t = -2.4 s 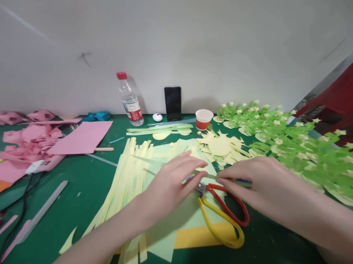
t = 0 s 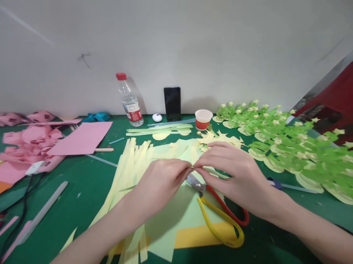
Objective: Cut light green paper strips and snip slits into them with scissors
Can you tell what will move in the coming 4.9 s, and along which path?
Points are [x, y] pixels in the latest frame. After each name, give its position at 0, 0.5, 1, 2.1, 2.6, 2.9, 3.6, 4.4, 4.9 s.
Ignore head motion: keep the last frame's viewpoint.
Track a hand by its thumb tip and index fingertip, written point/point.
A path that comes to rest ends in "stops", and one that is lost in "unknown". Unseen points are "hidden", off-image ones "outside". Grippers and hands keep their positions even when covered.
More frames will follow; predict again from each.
light green paper strip: [193, 168] [194, 169] [182, 153] [195, 179] [197, 176] [205, 187] [188, 141] [201, 178] [206, 182]
left hand: [186, 169]/[186, 181] [188, 171]/[187, 184] [171, 157]/[170, 175] [198, 163]/[205, 196] [196, 182]/[187, 210] [195, 191]/[217, 209] [199, 212]/[230, 230] [212, 185]/[203, 163] [209, 181]/[212, 171]
right hand: [197, 165]/[195, 173] [204, 165]/[204, 174] [241, 136]/[244, 142] [196, 176]/[202, 176] [229, 125]/[254, 148] [222, 131]/[241, 144] [247, 112]/[248, 131] [218, 180]/[225, 208] [221, 179]/[229, 190]

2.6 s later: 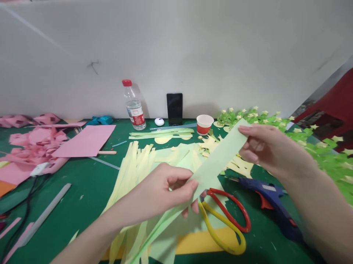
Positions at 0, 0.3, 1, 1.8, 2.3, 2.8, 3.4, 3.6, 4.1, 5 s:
light green paper strip: [200, 180] [208, 190] [192, 146] [204, 181] [209, 185] [217, 199] [221, 188] [219, 172] [220, 158] [203, 170]
left hand: [199, 186]/[190, 213] [198, 194]/[219, 212] [203, 213]/[233, 230] [215, 187]/[206, 167] [212, 184]/[214, 174] [216, 198]/[222, 190] [213, 195]/[221, 210] [203, 182]/[211, 204] [191, 170]/[190, 198] [174, 162]/[172, 181]
right hand: [231, 132]/[254, 153] [224, 137]/[242, 149] [247, 119]/[249, 138] [220, 183]/[227, 210] [223, 183]/[231, 193] [231, 185]/[229, 206] [252, 157]/[262, 173] [269, 130]/[270, 134] [301, 107]/[298, 94] [229, 168]/[230, 180]

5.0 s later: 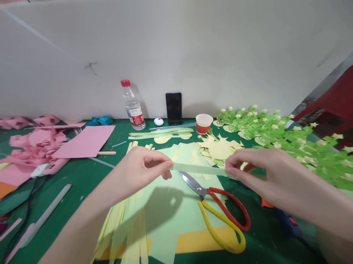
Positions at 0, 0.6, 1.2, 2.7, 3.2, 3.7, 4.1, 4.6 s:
light green paper strip: [201, 169] [296, 197] [231, 176] [200, 158] [195, 160] [195, 172] [178, 160] [139, 176]
left hand: [172, 162]/[171, 181] [205, 182]/[208, 188] [182, 166]/[186, 175] [177, 161]/[181, 168] [188, 171]/[188, 149] [186, 170]/[190, 180] [175, 159]/[175, 168] [196, 177]/[197, 185]
right hand: [227, 167]/[228, 179] [214, 177]/[213, 189] [221, 169]/[219, 179] [233, 154]/[234, 163] [225, 163]/[224, 174] [226, 168]/[229, 181] [248, 142]/[246, 150] [205, 173]/[203, 182]

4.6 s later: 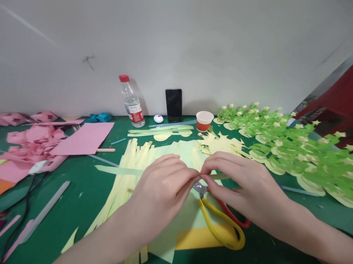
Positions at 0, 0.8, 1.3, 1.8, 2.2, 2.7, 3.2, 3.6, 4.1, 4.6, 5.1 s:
light green paper strip: [138, 173] [161, 154] [194, 171] [198, 165] [193, 153] [169, 108] [167, 177] [170, 179] [159, 135] [153, 139] [158, 142]
scissors with red and yellow handles: [212, 204] [212, 204] [212, 204] [212, 204] [212, 204] [212, 204] [209, 202] [211, 202] [232, 191] [224, 208] [224, 206]
left hand: [196, 175]/[197, 183] [166, 154]/[165, 165] [190, 170]/[197, 168] [184, 167]/[187, 173] [167, 157]/[168, 162] [133, 137]/[140, 130] [180, 174]/[188, 183] [177, 170]/[183, 178] [150, 128]/[154, 132] [151, 121]/[157, 137] [160, 126]/[164, 142]
right hand: [206, 171]/[204, 180] [247, 133]/[246, 139] [208, 167]/[204, 178] [218, 162]/[215, 173] [261, 137]/[256, 146] [213, 138]/[210, 149] [199, 190]/[194, 184] [230, 217]/[207, 193] [213, 194]/[213, 206] [237, 247]/outside [238, 236]/outside

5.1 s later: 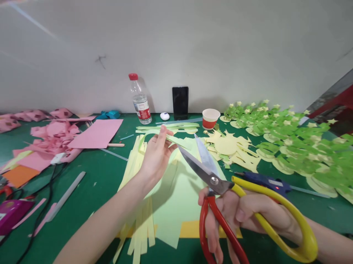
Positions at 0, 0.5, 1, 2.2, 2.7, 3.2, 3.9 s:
light green paper strip: [167, 136] [171, 140] [176, 142] [183, 149] [188, 155] [189, 154] [189, 153]
scissors with red and yellow handles: [229, 198] [230, 193] [234, 198] hidden hidden [237, 211] hidden
left hand: [168, 121]/[172, 137] [171, 123]/[177, 139] [192, 144]/[187, 144] [198, 161]/[198, 163] [215, 187]/[214, 175] [206, 167]/[209, 168] [207, 166]/[206, 166]
right hand: [241, 224]/[227, 262] [233, 214]/[218, 253] [227, 217]/[214, 246] unknown

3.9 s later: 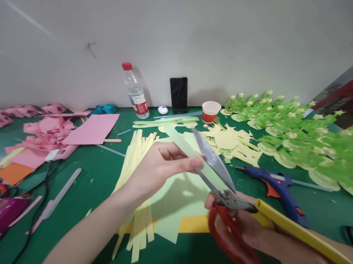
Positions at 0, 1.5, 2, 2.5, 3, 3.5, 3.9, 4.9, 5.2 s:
light green paper strip: [186, 148] [186, 146] [166, 125] [171, 125] [188, 139] [196, 146] [199, 146] [229, 157] [235, 177]
scissors with red and yellow handles: hidden [241, 204] [231, 202] [215, 184] [214, 186] [217, 191] stops
left hand: [207, 163]/[206, 163] [204, 156]/[198, 162] [161, 116]/[159, 121] [170, 121]/[164, 126] [185, 131]/[179, 136] [203, 154]/[183, 183] [192, 155]/[199, 153] [238, 231]/[215, 253] outside

